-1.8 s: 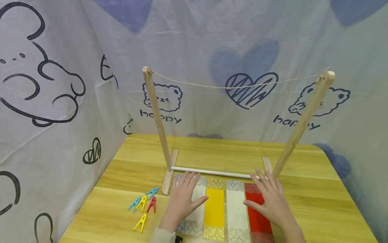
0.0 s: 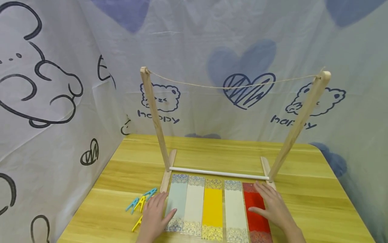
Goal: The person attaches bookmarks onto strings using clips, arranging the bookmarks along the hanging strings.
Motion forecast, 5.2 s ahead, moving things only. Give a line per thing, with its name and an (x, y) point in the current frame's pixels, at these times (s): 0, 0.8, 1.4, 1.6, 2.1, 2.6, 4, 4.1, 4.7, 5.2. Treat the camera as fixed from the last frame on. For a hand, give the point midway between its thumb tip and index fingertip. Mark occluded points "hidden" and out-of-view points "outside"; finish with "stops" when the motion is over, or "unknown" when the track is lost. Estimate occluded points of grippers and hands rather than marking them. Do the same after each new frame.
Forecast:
left hand: (172, 197) (161, 204) (150, 212) (146, 213) (144, 215) (146, 216) (150, 220) (150, 219) (150, 220) (148, 216)

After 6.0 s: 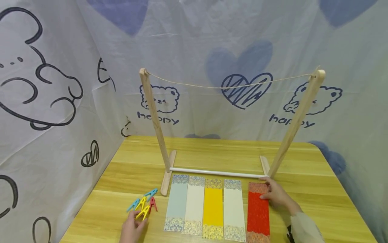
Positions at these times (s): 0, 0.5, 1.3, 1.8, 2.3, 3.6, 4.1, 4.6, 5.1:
red bookmark: (258, 212) (256, 207) (258, 199) (258, 192) (258, 186) (261, 165) (261, 159) (261, 154) (265, 149)
yellow plastic clip: (144, 212) (147, 207) (153, 194) (160, 188) (168, 182) (183, 171) (188, 166) (194, 161) (199, 160)
left hand: (144, 211) (146, 205) (152, 192) (159, 185) (166, 180) (180, 169) (185, 164) (190, 160) (195, 158)
right hand: (254, 184) (257, 177) (260, 173) (262, 166) (261, 160) (268, 144) (269, 138) (270, 134) (274, 128)

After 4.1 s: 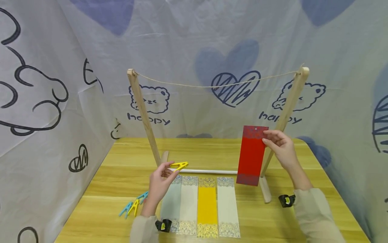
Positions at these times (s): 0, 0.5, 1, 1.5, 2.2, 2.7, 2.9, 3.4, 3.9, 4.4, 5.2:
red bookmark: (252, 156) (252, 151) (255, 146) (258, 139) (264, 134) (268, 131) (269, 130) (272, 129) (272, 127) (273, 125) (274, 122)
yellow plastic clip: (180, 166) (186, 161) (191, 159) (195, 155) (204, 145) (208, 139) (210, 137) (215, 130) (224, 121) (232, 110) (245, 89)
left hand: (177, 164) (182, 160) (187, 158) (191, 153) (198, 144) (202, 138) (204, 136) (208, 130) (216, 121) (224, 109) (239, 89)
right hand: (259, 135) (260, 131) (263, 125) (267, 118) (271, 112) (278, 109) (279, 108) (282, 107) (282, 106) (283, 103) (283, 100)

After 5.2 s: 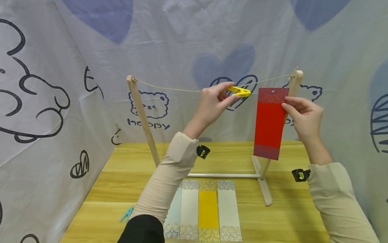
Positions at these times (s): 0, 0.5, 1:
yellow plastic clip: (241, 92) (250, 82) (256, 76)
left hand: (234, 92) (243, 83) (250, 76)

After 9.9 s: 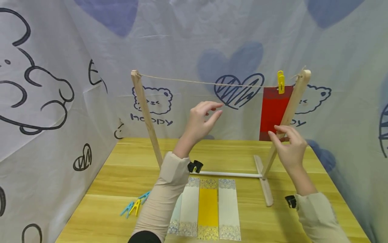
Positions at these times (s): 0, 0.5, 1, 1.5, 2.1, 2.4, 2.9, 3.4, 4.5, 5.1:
left hand: (219, 110) (201, 127) (189, 139) (177, 153) (164, 169) (159, 176) (150, 188) (149, 195) (149, 202) (149, 201)
right hand: (267, 129) (261, 138) (254, 145) (247, 153) (240, 162) (237, 166) (235, 174) (232, 178) (230, 183) (228, 184)

